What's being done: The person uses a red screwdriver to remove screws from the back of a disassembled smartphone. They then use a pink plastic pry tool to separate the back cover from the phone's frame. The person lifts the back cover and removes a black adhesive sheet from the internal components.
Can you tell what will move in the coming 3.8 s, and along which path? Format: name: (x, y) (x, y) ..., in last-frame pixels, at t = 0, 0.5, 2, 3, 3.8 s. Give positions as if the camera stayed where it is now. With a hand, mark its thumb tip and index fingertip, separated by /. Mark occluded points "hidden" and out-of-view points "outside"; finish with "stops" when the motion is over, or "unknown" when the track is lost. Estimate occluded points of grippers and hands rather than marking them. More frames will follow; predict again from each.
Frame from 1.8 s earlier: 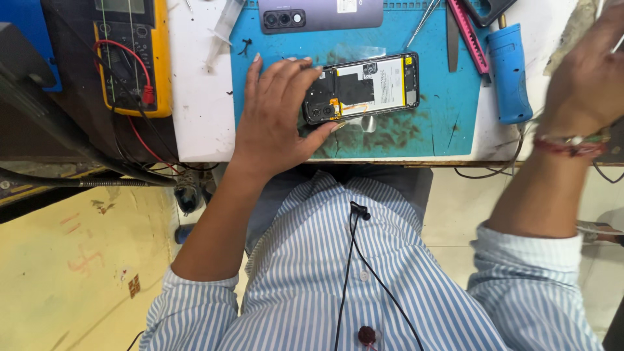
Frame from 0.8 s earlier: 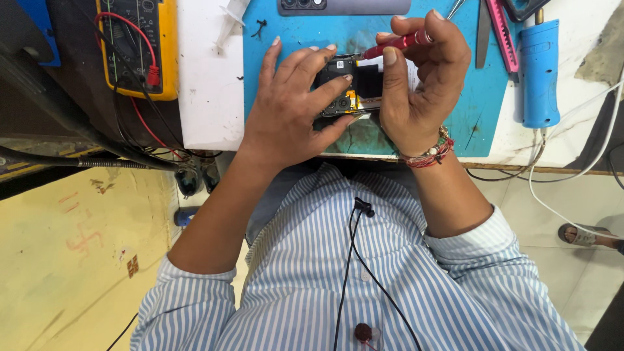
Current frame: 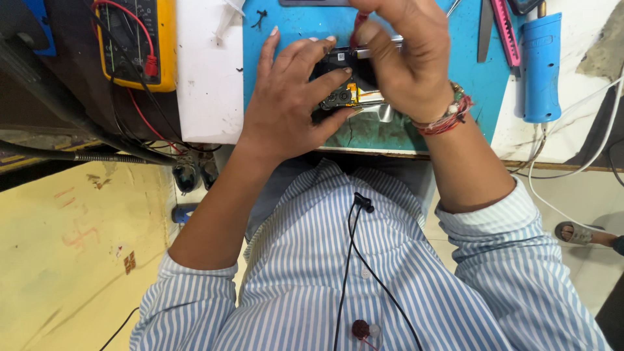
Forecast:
red precision screwdriver: (360, 23) hidden (368, 37) hidden (323, 22)
left hand: (351, 113)/(346, 72) (352, 113)/(343, 73) (333, 82)/(323, 75) stops
right hand: (351, 29)/(354, 3) (357, 26)/(350, 1) (385, 32)/outside (326, 30)/(317, 14) (328, 21)/(318, 5)

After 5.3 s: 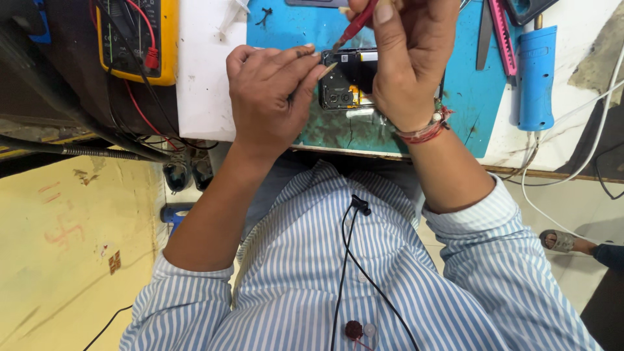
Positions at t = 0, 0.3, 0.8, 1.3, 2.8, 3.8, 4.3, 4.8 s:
red precision screwdriver: (360, 20) (360, 22) (344, 27) hidden (329, 20) (356, 54) (334, 55) (330, 53)
left hand: (322, 68)/(316, 58) (311, 55)/(305, 54) (305, 48)/(293, 58) (333, 109)/(306, 22) (350, 118)/(288, 9) (312, 90)/(310, 33) (344, 118)/(316, 21) (339, 112)/(311, 24)
right hand: (380, 5)/outside (377, 11)/outside (339, 32)/(348, 9) (319, 25)/(314, 15) (326, 24)/outside (363, 57)/(378, 28) (339, 56)/(332, 37) (337, 53)/(327, 33)

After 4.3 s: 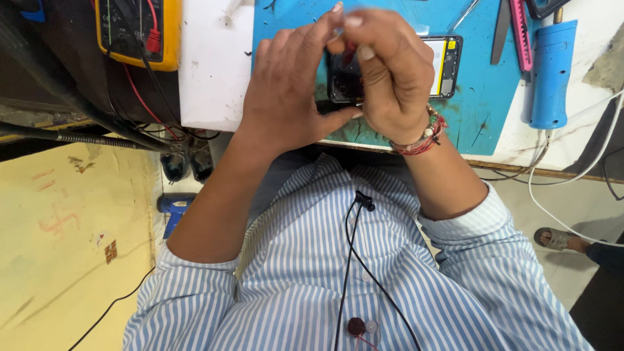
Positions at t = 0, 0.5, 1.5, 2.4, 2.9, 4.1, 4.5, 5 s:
red precision screwdriver: (350, 47) (347, 44) (414, 34) (393, 45) (381, 51) (399, 34) (421, 63) (402, 83)
left hand: (354, 114)/(332, 9) (349, 106)/(326, 12) (321, 47)/(322, 26) (332, 69)/(328, 39) (331, 67)/(327, 39) (339, 73)/(336, 42) (337, 68)/(332, 53) (350, 110)/(349, 37)
right hand: (355, 48)/(350, 27) (353, 45)/(345, 23) (426, 36)/(460, 4) (365, 80)/(366, 73) (393, 53)/(393, 26) (397, 45)/(415, 8) (432, 71)/(472, 43) (404, 90)/(433, 68)

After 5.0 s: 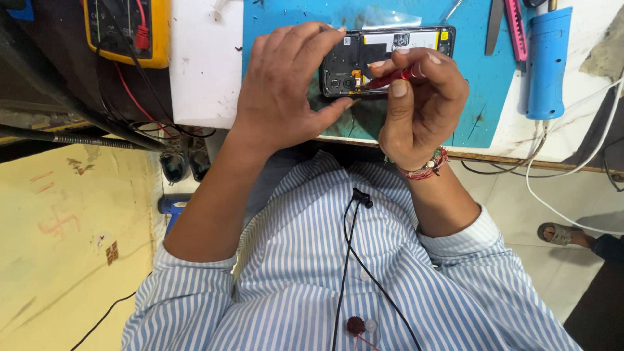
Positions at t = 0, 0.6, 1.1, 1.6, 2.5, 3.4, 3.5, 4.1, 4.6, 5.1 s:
opened smartphone with exposed battery: (387, 61) (387, 62) (385, 63) (388, 64) (389, 64) (388, 62) (389, 63) (402, 58) (400, 61) (404, 74)
red precision screwdriver: (395, 76) (364, 83) (359, 82) (378, 74) (412, 58) hidden hidden hidden hidden hidden
left hand: (345, 105)/(340, 31) (343, 102)/(334, 38) (345, 101)/(336, 34) (346, 104)/(339, 33) (340, 85)/(337, 74) (327, 73)/(331, 54) (326, 72)/(328, 56) (326, 113)/(332, 18) (325, 100)/(337, 15) (329, 113)/(345, 29)
right hand: (397, 83)/(425, 60) (362, 89)/(370, 70) (365, 84)/(365, 64) (372, 79)/(370, 62) (422, 61)/(464, 34) (345, 93)/(346, 83) (336, 96)/(341, 82) (356, 85)/(355, 71) (339, 98)/(332, 84) (328, 120)/(319, 113)

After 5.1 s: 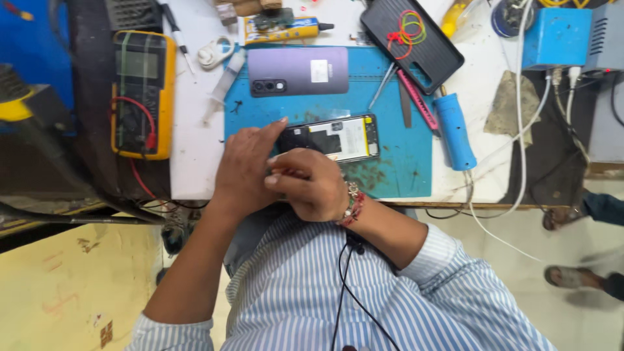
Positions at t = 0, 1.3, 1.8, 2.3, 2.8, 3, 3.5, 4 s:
opened smartphone with exposed battery: (329, 141) (323, 140) stops
red precision screwdriver: hidden hidden (315, 122) (291, 145) hidden hidden hidden hidden
left hand: (289, 179)/(282, 121) (292, 174)/(277, 123) (277, 156)/(272, 154) (290, 180)/(265, 120) (283, 175)/(269, 123) (281, 174)/(266, 122) (286, 174)/(266, 116) (279, 171)/(267, 123)
right hand: (283, 183)/(270, 180) (294, 165)/(287, 158) (326, 120)/(339, 93) (300, 148)/(300, 128) (277, 162)/(260, 151) (267, 157)/(254, 146) (274, 145)/(257, 133) (267, 156)/(254, 141)

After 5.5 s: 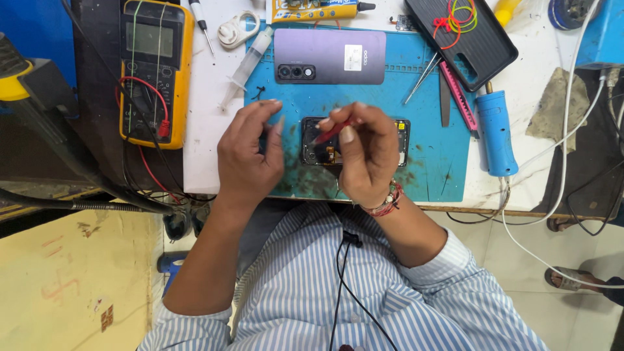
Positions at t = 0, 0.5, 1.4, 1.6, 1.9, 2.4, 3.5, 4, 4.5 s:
red precision screwdriver: (333, 131) hidden hidden hidden hidden hidden (370, 128) (375, 133) (372, 188)
left hand: (278, 126)/(276, 105) (298, 141)/(292, 114) (295, 144)/(290, 111) (296, 141)/(291, 110) (296, 143)/(292, 112) (297, 146)/(292, 115) (286, 150)/(288, 112) (326, 175)/(300, 99) (323, 181)/(317, 123)
right hand: (347, 133)/(355, 112) (313, 163)/(312, 154) (300, 162)/(285, 152) (302, 162)/(286, 153) (297, 169)/(284, 159) (301, 168)/(285, 155) (376, 131)/(400, 109) (380, 141)/(409, 120) (358, 185)/(363, 159)

